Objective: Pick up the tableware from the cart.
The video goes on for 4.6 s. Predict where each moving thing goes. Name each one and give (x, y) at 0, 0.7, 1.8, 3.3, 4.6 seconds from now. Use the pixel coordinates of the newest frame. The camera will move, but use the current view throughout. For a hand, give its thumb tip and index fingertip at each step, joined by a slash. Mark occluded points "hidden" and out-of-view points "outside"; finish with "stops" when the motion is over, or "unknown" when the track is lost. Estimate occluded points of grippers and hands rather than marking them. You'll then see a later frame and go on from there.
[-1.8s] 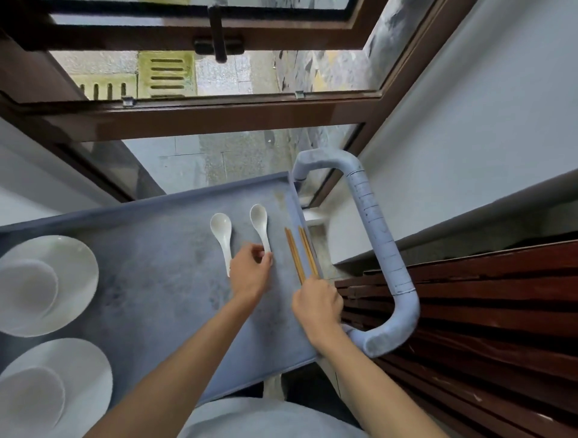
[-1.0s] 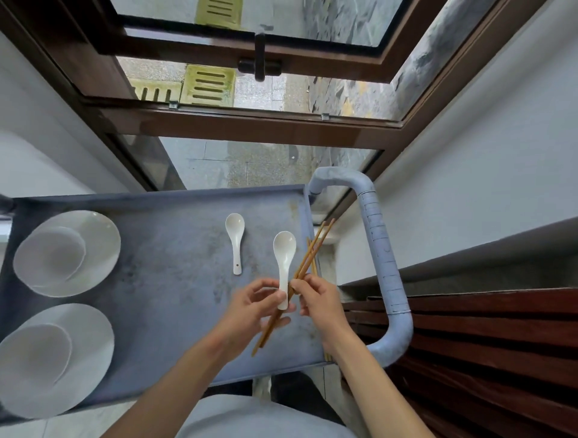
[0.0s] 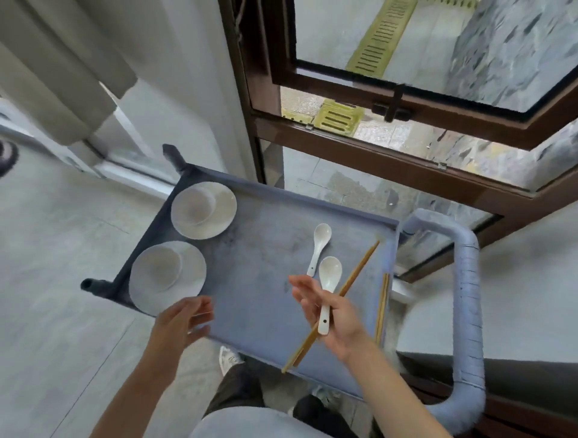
white plate with bowl: (167, 277) (164, 277) (187, 296) outside hidden
white ceramic spoon: (328, 288) (219, 260) (232, 267) outside hidden
pair of wooden chopsticks: (331, 307) (223, 275) (240, 282) outside outside
left hand: (197, 302)/(207, 304) (122, 265)/(123, 277) (156, 299)/(152, 298) outside unknown
right hand: (312, 287)/(296, 281) (197, 255)/(205, 268) (203, 279)/(219, 280) outside unknown

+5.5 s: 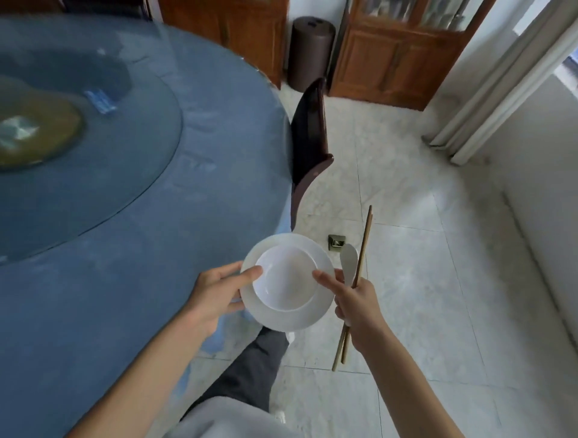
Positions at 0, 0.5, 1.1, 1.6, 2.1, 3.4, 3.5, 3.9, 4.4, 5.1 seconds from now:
white plate with bowl: (287, 281) (270, 167) (251, 156) stops
white ceramic spoon: (349, 266) (304, 124) (251, 117) (251, 105) (269, 93) (262, 130) (261, 136) (260, 141) (257, 139) hidden
pair of wooden chopsticks: (354, 287) (313, 136) (264, 116) (265, 105) (284, 80) (266, 117) (265, 121) (262, 132) (263, 131) (295, 103)
left hand: (260, 269)/(262, 265) (250, 150)/(246, 153) (241, 148)/(240, 146) (247, 146)/(251, 161) (286, 93)/(286, 96) (275, 129)/(273, 130) (275, 134)/(273, 138) (271, 139)/(273, 147) (269, 144)/(273, 148) (297, 156)/(274, 166)
right hand: (316, 273)/(320, 274) (286, 136)/(293, 140) (251, 130)/(257, 129) (253, 113)/(256, 117) (261, 90)/(264, 107) (263, 125)/(268, 125) (262, 131)/(264, 129) (260, 140)/(262, 141) (263, 137)/(262, 137) (259, 124)/(244, 128)

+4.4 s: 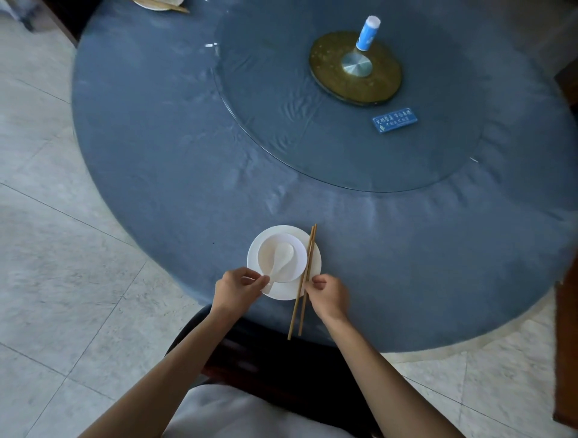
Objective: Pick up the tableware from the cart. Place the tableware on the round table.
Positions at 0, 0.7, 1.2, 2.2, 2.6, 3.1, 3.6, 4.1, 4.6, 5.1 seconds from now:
pair of wooden chopsticks: (303, 281) (260, 315) hidden hidden hidden hidden hidden hidden hidden hidden
left hand: (267, 279)/(261, 284) (118, 262)/(114, 220) outside outside outside outside outside outside outside outside
right hand: (304, 285)/(307, 284) (208, 225)/(220, 208) outside outside outside outside outside outside outside outside

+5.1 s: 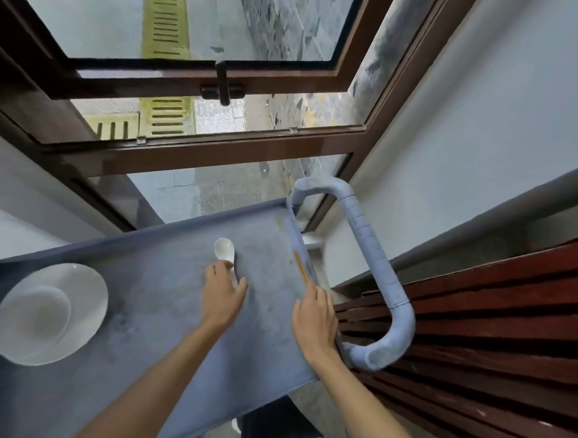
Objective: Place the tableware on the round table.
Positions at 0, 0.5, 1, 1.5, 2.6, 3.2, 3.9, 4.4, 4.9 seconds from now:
white plate with bowl: (51, 313) (51, 313) (51, 313) (51, 313) (51, 313) (97, 386) outside outside hidden
white ceramic spoon: (227, 256) (228, 282) (232, 289) (227, 287) (105, 289) (152, 424) outside hidden hidden
pair of wooden chopsticks: (305, 275) (300, 298) (301, 299) (224, 329) (105, 316) outside outside hidden hidden
left hand: (242, 287)/(231, 277) (239, 303)/(224, 292) (243, 315)/(231, 297) (218, 324)/(224, 313) (1, 330)/(8, 330) (40, 382)/(59, 367) outside outside unknown
right hand: (301, 301)/(308, 286) (312, 311)/(314, 302) (296, 286)/(286, 285) (198, 289)/(187, 303) (57, 298)/(91, 294) (123, 391)/(142, 402) outside unknown

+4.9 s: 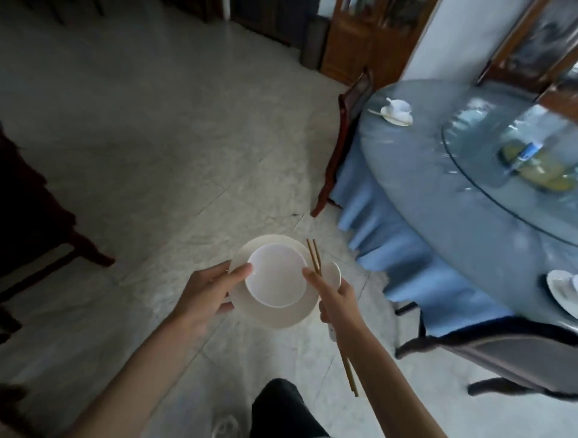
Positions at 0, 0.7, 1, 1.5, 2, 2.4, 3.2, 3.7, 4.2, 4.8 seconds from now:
white plate with bowl: (275, 280) (322, 83) (328, 38) outside outside outside outside (489, 33) (509, 62) (513, 103)
white ceramic spoon: (333, 284) (358, 87) (357, 36) outside outside outside outside (491, 32) (505, 58) (501, 94)
pair of wooden chopsticks: (333, 317) (353, 110) (351, 58) (371, 12) outside outside (467, 4) (486, 29) (501, 51) (501, 85)
left hand: (249, 265)/(250, 259) (310, 61)/(311, 64) (317, 21)/(319, 23) outside outside outside outside (495, 19)/(495, 23) (522, 46)/(522, 52) (535, 85)/(533, 91)
right hand: (306, 269)/(307, 278) (344, 76)/(346, 89) (344, 27)/(345, 39) outside outside outside outside (495, 22)/(489, 27) (517, 45)/(509, 56) (516, 89)/(511, 91)

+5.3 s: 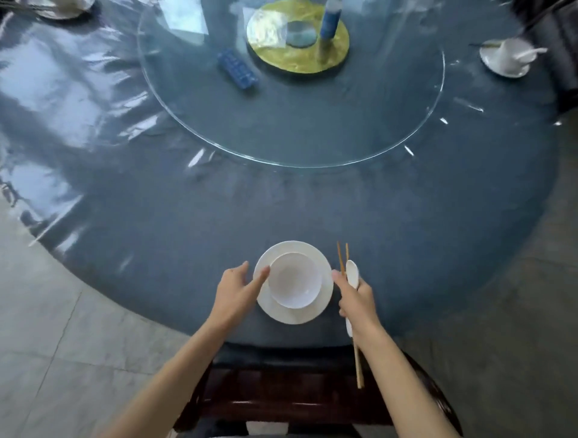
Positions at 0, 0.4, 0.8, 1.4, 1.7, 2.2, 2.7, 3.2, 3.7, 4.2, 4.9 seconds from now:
white plate with bowl: (294, 282) (290, 278) (290, 278) (290, 278) (290, 278) (290, 278) (290, 278) (294, 281) (312, 274) stops
white ceramic spoon: (351, 287) (352, 264) (356, 280) (316, 303) (302, 304) (295, 299) (305, 285) stops
pair of wooden chopsticks: (351, 314) (377, 347) (411, 363) (400, 362) (356, 335) (340, 314) (351, 287) (351, 287) (351, 287) (351, 287) (366, 294)
left hand: (271, 266)/(254, 280) (334, 307)/(334, 293) (349, 311)/(353, 301) (317, 323)/(321, 317) (301, 319)/(298, 317) (296, 311)/(283, 313) (243, 290)/(247, 303) (259, 293)/(262, 286) (278, 284)/(280, 274) (276, 275)/(274, 270) (300, 289)/(295, 287)
right hand: (333, 273)/(335, 279) (330, 253)/(329, 271) (328, 270)/(317, 266) (334, 303)/(326, 299) (318, 294)/(321, 287) (324, 287)/(328, 282) (333, 282)/(330, 280) (331, 285)/(328, 277) (348, 280)/(347, 273) (354, 272)/(356, 269) (343, 279)/(345, 267)

